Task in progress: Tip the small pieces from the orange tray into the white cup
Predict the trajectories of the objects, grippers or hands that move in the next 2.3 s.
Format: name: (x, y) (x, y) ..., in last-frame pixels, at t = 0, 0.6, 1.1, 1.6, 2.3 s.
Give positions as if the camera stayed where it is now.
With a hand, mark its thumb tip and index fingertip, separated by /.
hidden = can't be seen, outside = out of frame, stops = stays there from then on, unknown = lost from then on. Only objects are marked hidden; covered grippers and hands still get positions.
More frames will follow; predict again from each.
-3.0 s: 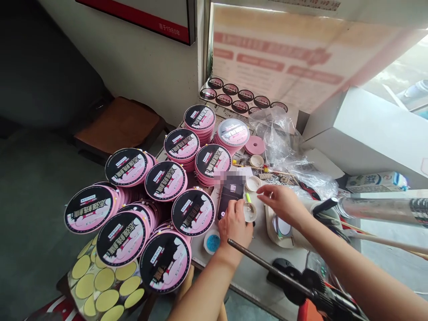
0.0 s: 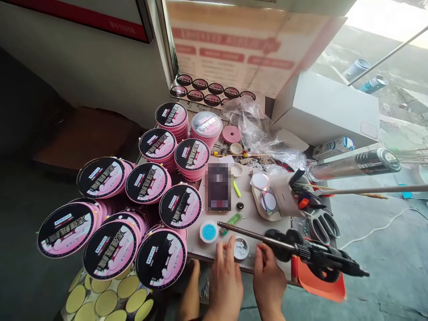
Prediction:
left hand: (230, 264)/(234, 238) (241, 269)/(251, 276) (241, 268)/(248, 273) (239, 265)/(244, 279) (225, 233)/(230, 236)
right hand: (259, 247)/(257, 247) (252, 264)/(251, 264) (250, 274)/(246, 273) (247, 225)/(245, 222) (248, 216)/(244, 220)

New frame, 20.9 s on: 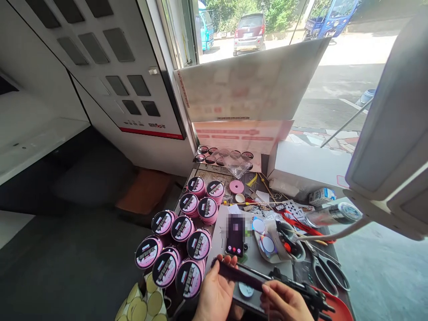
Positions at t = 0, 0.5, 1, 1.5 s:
long flat black strip: (242, 277) (243, 301) (271, 275) (265, 282)
left hand: (221, 261)/(221, 258) (217, 267)/(233, 263) (278, 282)/(285, 290) (268, 306)/(262, 315)

